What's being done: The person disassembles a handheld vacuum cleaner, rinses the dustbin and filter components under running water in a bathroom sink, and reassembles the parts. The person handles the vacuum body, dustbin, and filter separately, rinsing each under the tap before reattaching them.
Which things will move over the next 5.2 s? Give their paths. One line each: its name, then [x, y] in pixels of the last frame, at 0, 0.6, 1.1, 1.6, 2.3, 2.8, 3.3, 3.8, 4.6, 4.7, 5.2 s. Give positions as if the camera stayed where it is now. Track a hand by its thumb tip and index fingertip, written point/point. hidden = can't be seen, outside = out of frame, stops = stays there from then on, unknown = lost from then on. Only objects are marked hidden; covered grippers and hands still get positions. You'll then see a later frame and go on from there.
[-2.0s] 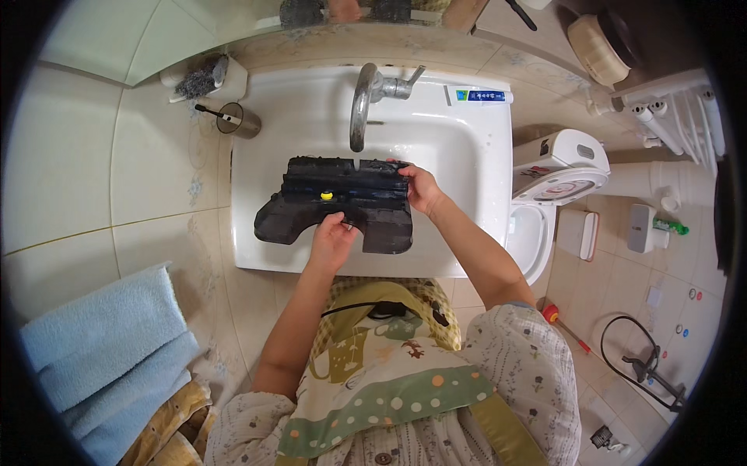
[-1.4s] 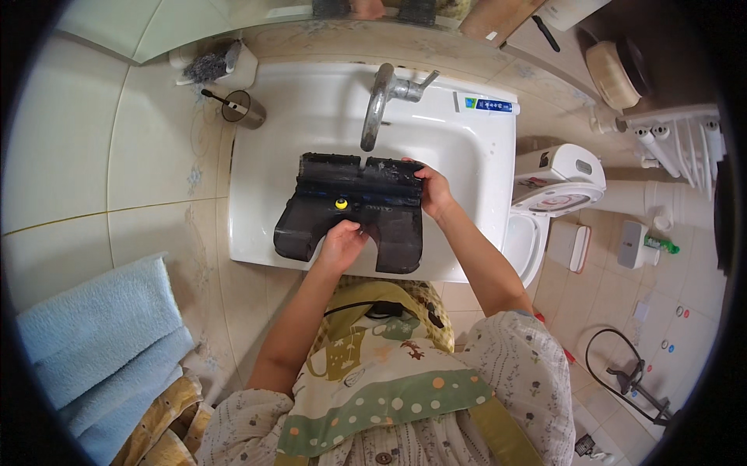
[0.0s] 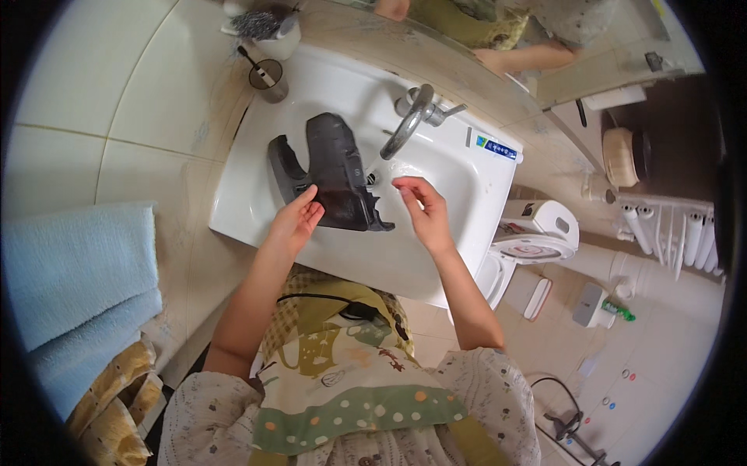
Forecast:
black plastic vacuum water tank: [333, 181] [334, 190] [334, 180] [362, 172] [378, 167] [378, 169] [377, 168] [378, 168] [375, 168] stops
chrome faucet lever: [453, 111] [453, 111] [453, 111] [458, 109] [466, 113] [467, 111] [468, 111] [469, 111] [465, 112] [461, 111] [456, 114]
left hand: [312, 187]/[311, 193] [322, 197]/[314, 203] [322, 189]/[318, 194] [350, 175]/[346, 180] [364, 169]/[359, 174] [365, 170]/[360, 174] [365, 170]/[361, 175] [365, 170]/[361, 175] [361, 172]/[357, 177] [358, 172]/[354, 178] [352, 172]/[349, 179]
right hand: [396, 193]/[396, 179] [350, 204]/[369, 172] [363, 192]/[388, 184] [451, 114]/[463, 115] [465, 106]/[456, 115] [465, 106]/[456, 113] [463, 106]/[457, 114] [464, 107]/[457, 114] [460, 109]/[454, 115] [457, 108]/[451, 114] [445, 116]/[445, 122]

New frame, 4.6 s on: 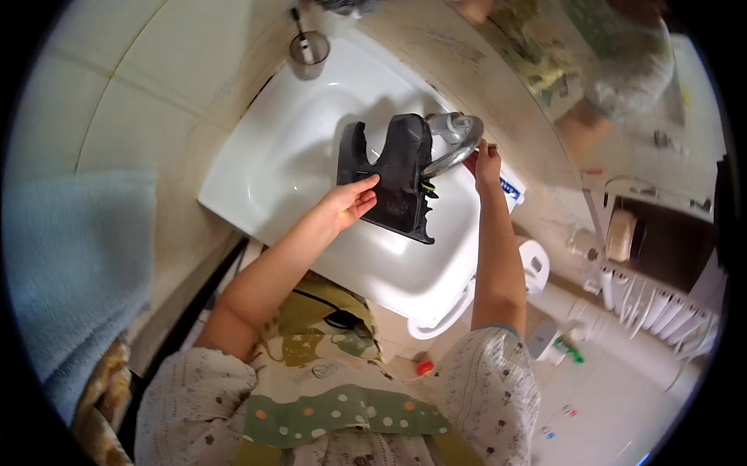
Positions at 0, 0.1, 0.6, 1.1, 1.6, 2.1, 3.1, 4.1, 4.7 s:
black plastic vacuum water tank: [391, 178] [389, 176] [384, 178] [388, 178] [380, 182] [352, 182] [329, 168] [382, 206] [357, 211]
left hand: [377, 179]/[370, 182] [373, 178]/[367, 182] [367, 176]/[361, 182] [368, 178]/[362, 182] [357, 182]/[354, 187] [323, 185]/[325, 189] [312, 181]/[292, 187] [356, 209]/[352, 212] [325, 216]/[329, 219]
right hand: [481, 139]/[473, 142] [479, 137]/[470, 140] [465, 142]/[461, 146] [430, 187]/[420, 179] [406, 201]/[408, 183] [378, 213]/[380, 188] [367, 220]/[386, 205] [415, 238]/[426, 225] [385, 213]/[380, 181]

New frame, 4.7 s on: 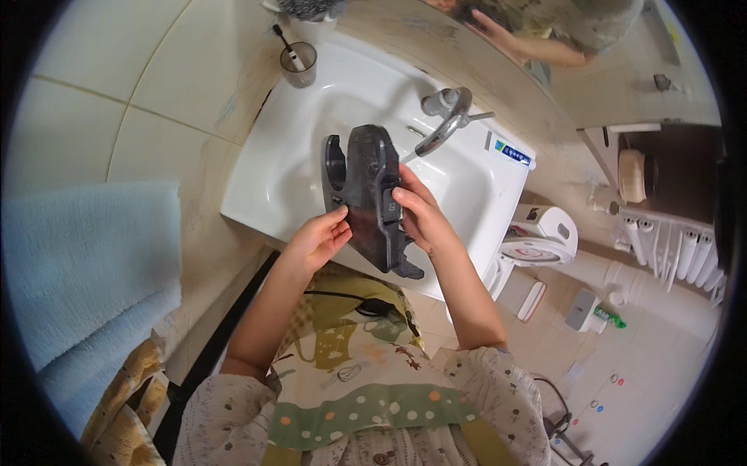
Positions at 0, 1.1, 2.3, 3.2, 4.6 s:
black plastic vacuum water tank: [368, 198] [317, 191] [335, 313] [348, 331] [330, 332]
chrome faucet lever: [480, 116] [477, 108] [476, 97] [476, 97] hidden
left hand: [340, 209]/[344, 211] [295, 195]/[300, 197] [331, 343]/[333, 343] [347, 338]/[350, 336] [294, 310]/[282, 315]
right hand: [391, 193]/[384, 166] [456, 126]/[485, 105] [398, 281]/[390, 276] [340, 312]/[335, 313] [294, 280]/[287, 271]

